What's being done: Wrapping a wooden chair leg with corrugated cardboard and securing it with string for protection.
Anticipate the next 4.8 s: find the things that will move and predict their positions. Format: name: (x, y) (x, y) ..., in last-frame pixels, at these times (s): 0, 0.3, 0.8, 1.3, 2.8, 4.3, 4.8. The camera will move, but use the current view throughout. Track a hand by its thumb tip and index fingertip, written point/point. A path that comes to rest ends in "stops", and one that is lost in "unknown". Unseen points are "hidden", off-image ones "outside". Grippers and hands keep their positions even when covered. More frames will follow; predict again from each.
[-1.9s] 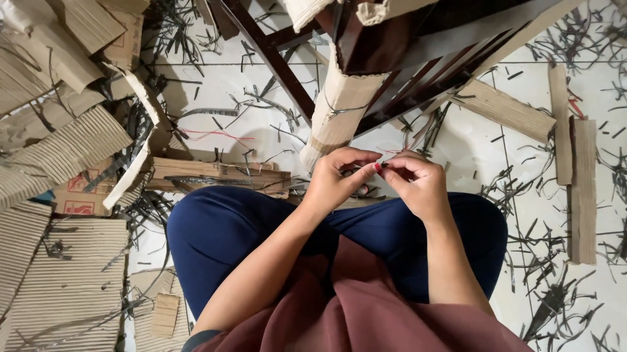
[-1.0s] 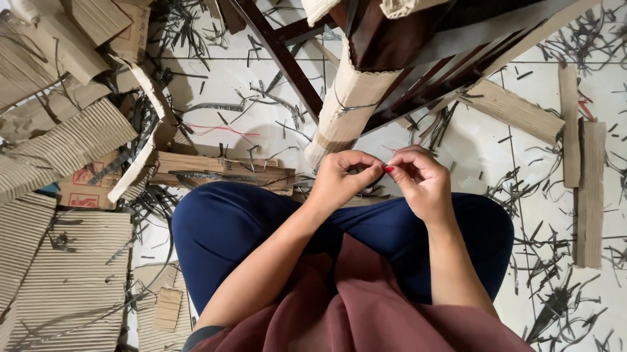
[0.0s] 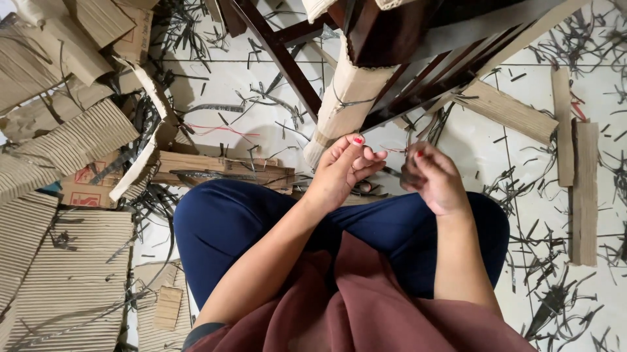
black plastic string: (390, 171) (381, 184) (394, 177) (371, 156) (379, 157) (378, 151) (375, 149)
left hand: (356, 136)/(362, 140) (358, 136)/(362, 138) (369, 174)/(370, 176) (354, 144)/(358, 147) (380, 167)/(379, 155) (372, 153)/(375, 148) (345, 119)/(354, 123)
right hand: (419, 153)/(412, 156) (397, 192)/(401, 196) (436, 140)/(426, 157) (418, 148)/(388, 160) (390, 151)/(390, 154) (385, 151)/(383, 157) (415, 158)/(415, 157)

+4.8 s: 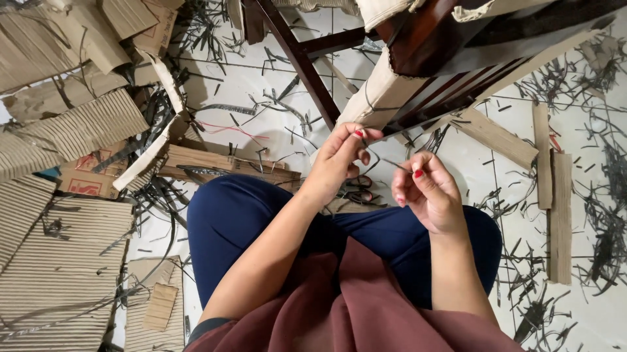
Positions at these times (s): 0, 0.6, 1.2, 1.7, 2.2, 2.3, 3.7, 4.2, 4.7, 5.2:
black plastic string: (382, 159) (369, 174) (377, 164) (381, 178) (382, 166) (382, 165) (381, 145) (367, 137) (358, 122) (351, 123)
left hand: (356, 129)/(364, 134) (357, 133)/(360, 131) (381, 170)/(378, 189) (381, 194)/(365, 170) (376, 163)/(375, 162) (375, 160)/(373, 160) (329, 128)/(324, 118) (321, 126)/(319, 113) (324, 112)/(312, 84) (315, 107)/(325, 101)
right hand: (418, 171)/(417, 170) (383, 191)/(386, 197) (417, 153)/(409, 168) (423, 159)/(386, 172) (396, 173)/(385, 164) (393, 171)/(386, 166) (439, 163)/(440, 157) (412, 145)/(413, 140) (391, 131)/(390, 131) (377, 135)/(377, 130)

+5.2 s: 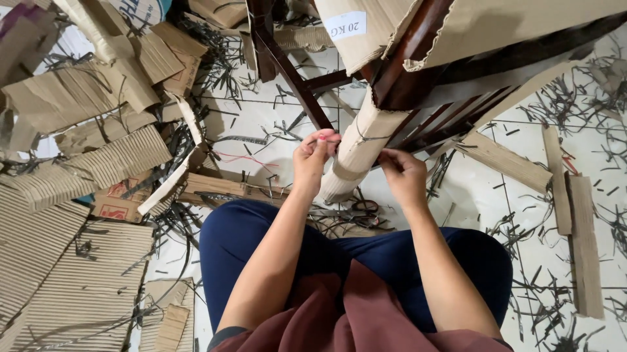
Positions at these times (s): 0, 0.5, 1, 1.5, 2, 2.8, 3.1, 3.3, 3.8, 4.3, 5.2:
black plastic string: (355, 149) (361, 166) (365, 171) (358, 168) (359, 168) (363, 167) (366, 171) (368, 169) (364, 167) (361, 162) (357, 162)
left hand: (321, 136)/(330, 130) (361, 175)/(358, 173) (365, 169)/(363, 168) (361, 170)/(360, 169) (363, 173)/(361, 167) (358, 166)/(360, 164) (361, 163)/(361, 164) (364, 162)/(363, 163) (367, 162)/(370, 162) (363, 161)/(366, 165) (355, 163)/(354, 163)
right hand: (380, 159)/(380, 154) (373, 165)/(370, 166) (374, 175)/(376, 175) (360, 175)/(361, 177) (363, 169)/(363, 171) (364, 169)/(369, 169) (377, 172)/(378, 177) (372, 169)/(371, 174) (365, 171)/(367, 177) (360, 168)/(370, 158) (359, 168)/(359, 165)

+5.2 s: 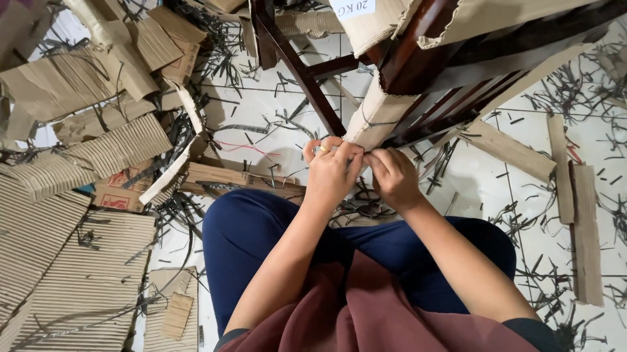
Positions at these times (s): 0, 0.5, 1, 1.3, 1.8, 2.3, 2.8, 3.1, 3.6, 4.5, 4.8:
black plastic string: (361, 151) (352, 154) (355, 152) (361, 157) (366, 185) (361, 183) (371, 180) (378, 177) (374, 170) (373, 177) (376, 179)
black plastic string: hidden hidden hidden hidden hidden hidden (378, 200) (373, 202) (371, 204) (381, 172) (384, 174)
left hand: (359, 151)/(358, 152) (363, 164)/(360, 161) (345, 152)/(343, 153) (359, 163)/(356, 161) (363, 176)/(363, 172) (359, 185)/(362, 177) (368, 187)/(368, 181) (379, 182)/(375, 178) (377, 173)/(373, 170) (378, 182)/(375, 177) (377, 185)/(375, 180)
right hand: (363, 157)/(363, 154) (368, 159)/(366, 162) (366, 155)/(368, 152) (368, 160)/(369, 156) (371, 200)/(368, 200) (351, 208)/(353, 215) (378, 202)/(381, 201) (372, 209)/(373, 206) (368, 214)/(369, 212) (377, 172)/(380, 170) (379, 175)/(383, 173)

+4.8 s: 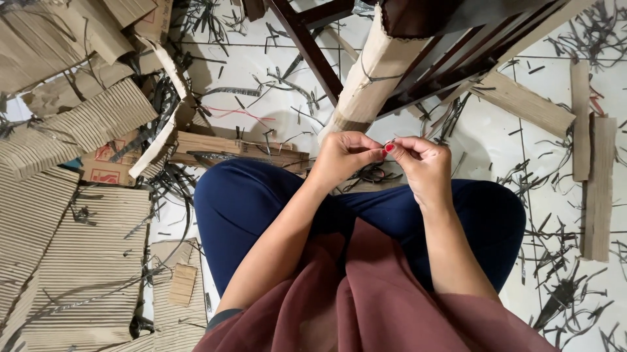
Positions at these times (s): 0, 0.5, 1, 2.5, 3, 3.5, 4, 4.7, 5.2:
black plastic string: (381, 149) (383, 151) (384, 154) (378, 163) (361, 174) (373, 166) (382, 165) (381, 164) (380, 169)
black plastic string: (391, 143) (392, 146) (393, 147) (384, 165) (367, 176) (378, 168) (388, 164) (387, 164) (385, 170)
left hand: (382, 156)/(381, 150) (382, 158)/(384, 154) (382, 161)/(386, 156) (382, 158)/(383, 159) (365, 182)/(362, 184) (371, 169)/(371, 163) (384, 168)/(384, 164) (388, 169)/(388, 162) (385, 172)/(384, 167)
right hand: (385, 144)/(390, 142) (388, 146)/(393, 144) (389, 147)/(393, 145) (381, 161)/(381, 163) (370, 186)/(368, 195) (378, 164)/(376, 167) (380, 163)/(388, 160) (385, 162)/(388, 164) (382, 177)/(381, 170)

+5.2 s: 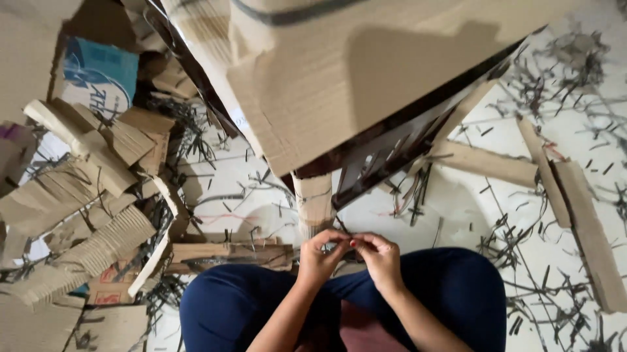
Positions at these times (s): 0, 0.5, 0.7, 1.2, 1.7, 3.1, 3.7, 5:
black plastic string: (348, 240) (350, 230) (350, 229) (351, 230) (350, 230) (346, 227) (358, 219) (283, 214)
black plastic string: (353, 240) (356, 230) (356, 229) (356, 230) (355, 230) (354, 226) (345, 248) (343, 231)
left hand: (348, 244)/(346, 239) (350, 235)/(351, 230) (349, 233)/(350, 228) (349, 231)/(350, 227) (349, 232)/(350, 227) (343, 226)/(344, 226) (349, 232)/(352, 230) (313, 217)/(314, 223)
right hand: (355, 244)/(353, 238) (360, 232)/(358, 231) (352, 231)/(354, 230) (354, 230)/(355, 229) (356, 225)/(354, 226) (357, 217)/(355, 221) (328, 272)/(331, 274) (360, 235)/(357, 236)

